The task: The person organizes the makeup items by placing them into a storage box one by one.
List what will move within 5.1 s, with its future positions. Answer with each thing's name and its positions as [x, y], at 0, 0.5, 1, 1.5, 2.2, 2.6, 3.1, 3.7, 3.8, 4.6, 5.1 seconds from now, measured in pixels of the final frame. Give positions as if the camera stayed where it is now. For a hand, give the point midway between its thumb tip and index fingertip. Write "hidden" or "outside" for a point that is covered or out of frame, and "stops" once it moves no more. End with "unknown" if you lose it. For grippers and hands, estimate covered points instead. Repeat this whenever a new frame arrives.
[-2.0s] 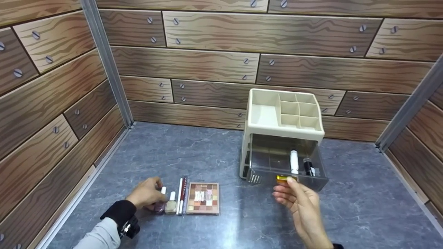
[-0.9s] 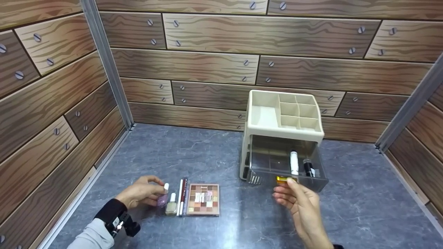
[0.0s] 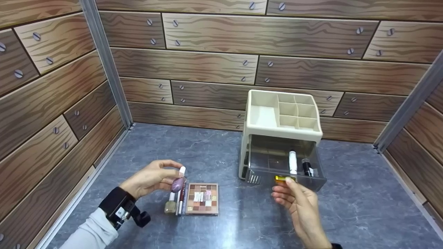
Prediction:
purple nail polish bottle: [178, 182] [188, 175] [207, 170] [215, 166] [244, 157] [254, 153] [263, 153] [272, 158] [273, 159] [280, 164] [283, 167]
left hand: [191, 175] [201, 168] [221, 162] [228, 157] [257, 149] [265, 145] [272, 144] [280, 149] [281, 151] [284, 158] [284, 161]

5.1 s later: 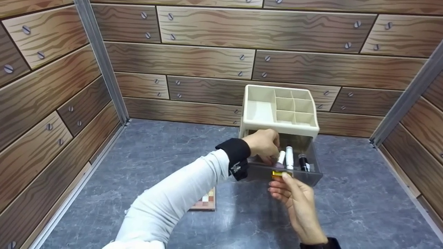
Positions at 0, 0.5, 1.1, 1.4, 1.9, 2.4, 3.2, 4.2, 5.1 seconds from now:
left hand: [280, 156] [282, 160] [282, 155] [279, 151] [259, 145] [226, 151] [194, 170] [179, 198] [176, 199]

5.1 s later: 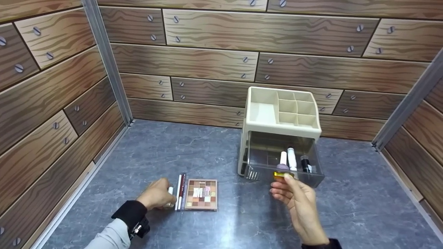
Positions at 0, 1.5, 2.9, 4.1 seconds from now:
beige nail polish bottle: [170, 199] [169, 177] [217, 155] [258, 147]
left hand: [179, 199] [182, 173] [228, 149] [266, 142]

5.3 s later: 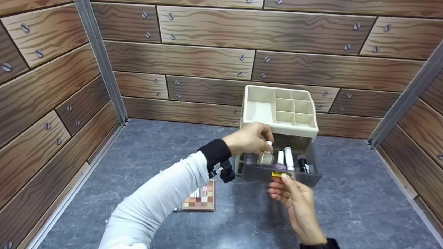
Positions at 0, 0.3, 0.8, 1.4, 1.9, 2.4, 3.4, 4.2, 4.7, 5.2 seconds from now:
beige nail polish bottle: [266, 156] [267, 160] [266, 165] [268, 166] [262, 160] stops
clear drawer with gold handle: [281, 162] [281, 162] [281, 162] [281, 162] [280, 161] [281, 162] [280, 162] [281, 161] [281, 157] [280, 152]
left hand: [276, 151] [277, 154] [275, 159] [275, 158] [276, 149] [276, 117] [254, 105] [252, 107] [253, 108] [256, 113]
right hand: [283, 179] [283, 179] [283, 178] [283, 178] [283, 178] [283, 178] [284, 179] [283, 177] [283, 171] [283, 163]

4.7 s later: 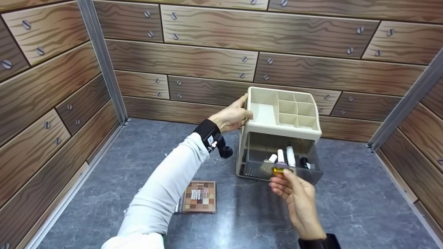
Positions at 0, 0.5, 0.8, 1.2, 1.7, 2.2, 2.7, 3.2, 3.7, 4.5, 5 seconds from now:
clear drawer with gold handle: [283, 160] [282, 155] [281, 153] [281, 149] [281, 146] stops
clear drawer with gold handle: hidden hidden hidden [267, 159] [267, 159] [267, 159] [267, 159] [273, 159] [273, 160] [274, 167] [275, 171]
right hand: [286, 174] [285, 166] [284, 163] [284, 155] [283, 150] [282, 144] [282, 148] [278, 162] [277, 161] [278, 176] [279, 182]

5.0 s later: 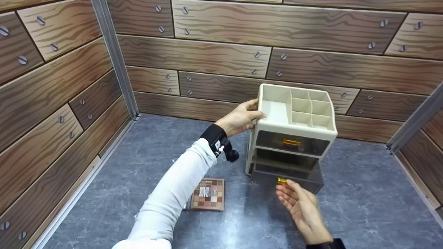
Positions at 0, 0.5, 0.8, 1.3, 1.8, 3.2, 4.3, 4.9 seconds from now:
white makeup pencil: [184, 203] [184, 203] [184, 203] [184, 203] [184, 203] [185, 191] [181, 191] [181, 189]
left hand: [268, 111] [268, 112] [269, 112] [269, 113] [263, 113] [189, 186] [190, 190] [189, 186]
right hand: [290, 183] [290, 191] [290, 196] stops

